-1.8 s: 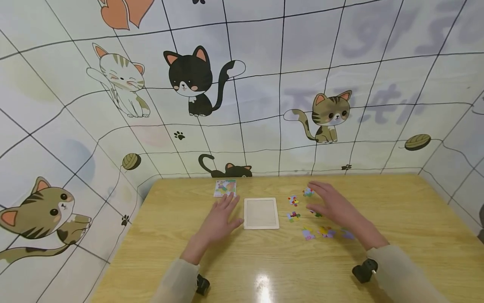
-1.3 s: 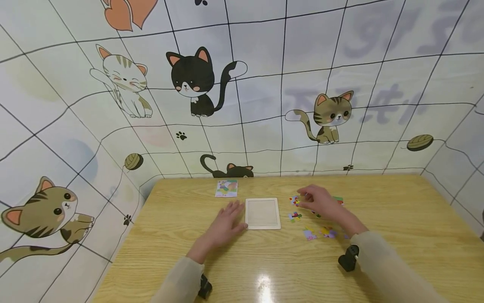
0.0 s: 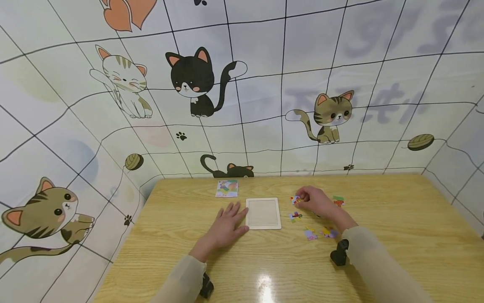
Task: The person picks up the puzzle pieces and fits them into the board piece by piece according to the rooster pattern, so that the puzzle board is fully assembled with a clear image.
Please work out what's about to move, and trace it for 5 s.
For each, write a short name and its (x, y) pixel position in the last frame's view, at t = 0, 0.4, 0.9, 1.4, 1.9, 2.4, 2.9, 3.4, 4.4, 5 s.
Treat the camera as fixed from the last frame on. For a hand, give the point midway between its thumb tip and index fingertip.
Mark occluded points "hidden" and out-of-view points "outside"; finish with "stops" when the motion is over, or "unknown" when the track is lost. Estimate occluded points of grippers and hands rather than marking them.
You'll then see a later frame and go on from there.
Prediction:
lavender puzzle piece with red and yellow spots: (296, 200) (296, 199) (293, 200) (278, 200) (259, 203) (254, 205) stops
right hand: (299, 200) (300, 199) (296, 197) (282, 198) (264, 201) (258, 202) stops

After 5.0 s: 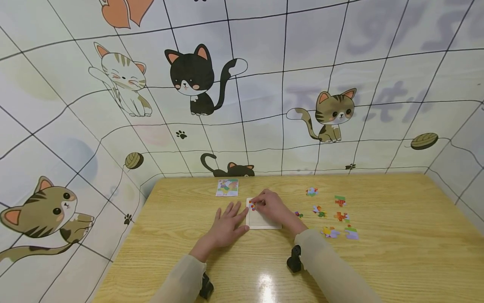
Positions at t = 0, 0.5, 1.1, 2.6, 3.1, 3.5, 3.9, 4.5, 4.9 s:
right hand: (257, 205) (257, 202) (296, 186) (314, 192) (313, 192) (313, 193) (315, 193) (315, 189) (306, 187)

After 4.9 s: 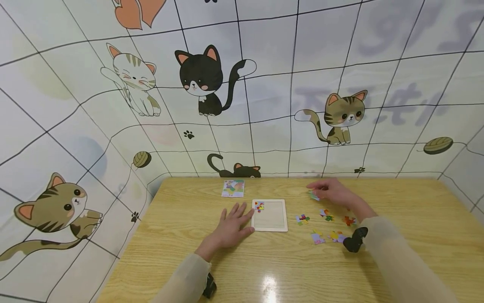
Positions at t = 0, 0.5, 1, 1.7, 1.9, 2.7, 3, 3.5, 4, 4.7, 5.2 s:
light blue and green puzzle piece: (313, 195) (294, 198) (281, 200) (271, 203) (269, 204) stops
right hand: (313, 190) (294, 193) (280, 194) (274, 198) (274, 200) (271, 202) (271, 202) (271, 203) (272, 205) stops

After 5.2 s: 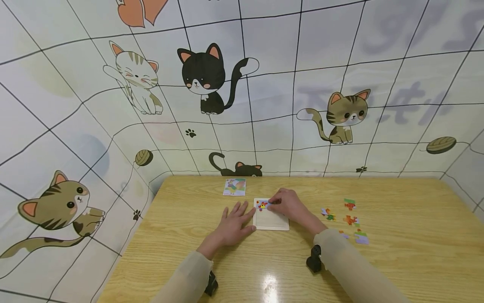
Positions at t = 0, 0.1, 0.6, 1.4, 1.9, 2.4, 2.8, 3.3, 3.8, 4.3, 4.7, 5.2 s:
green and red puzzle piece: (349, 205) (349, 205) (349, 205) (349, 205) (349, 205) (349, 204) (350, 203) (351, 203) (344, 202) (308, 200) (288, 201) (280, 203)
right hand: (271, 206) (271, 205) (274, 201) (334, 191) (352, 197) (355, 202) (353, 204) (353, 204) (347, 200) (311, 197) (292, 199) (283, 201)

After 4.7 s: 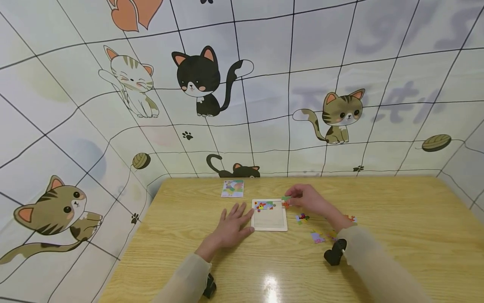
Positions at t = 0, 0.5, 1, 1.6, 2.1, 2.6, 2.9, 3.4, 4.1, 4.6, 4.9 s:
green and red puzzle piece: (286, 202) (277, 204) stops
right hand: (290, 200) (281, 201) (280, 203) (280, 204) (280, 206) (283, 203) (297, 200) (309, 212) (307, 217) stops

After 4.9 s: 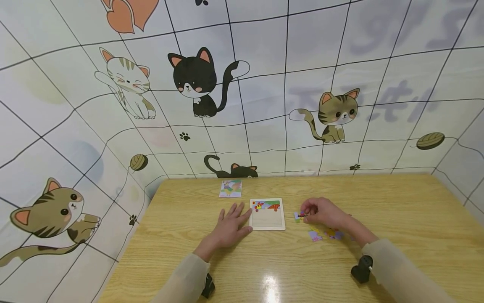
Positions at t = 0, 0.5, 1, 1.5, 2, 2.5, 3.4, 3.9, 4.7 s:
blue, green and dark red puzzle piece: (299, 217) (294, 213) (269, 212) (258, 212) stops
right hand: (306, 217) (301, 213) (277, 211) (266, 212) (263, 213) stops

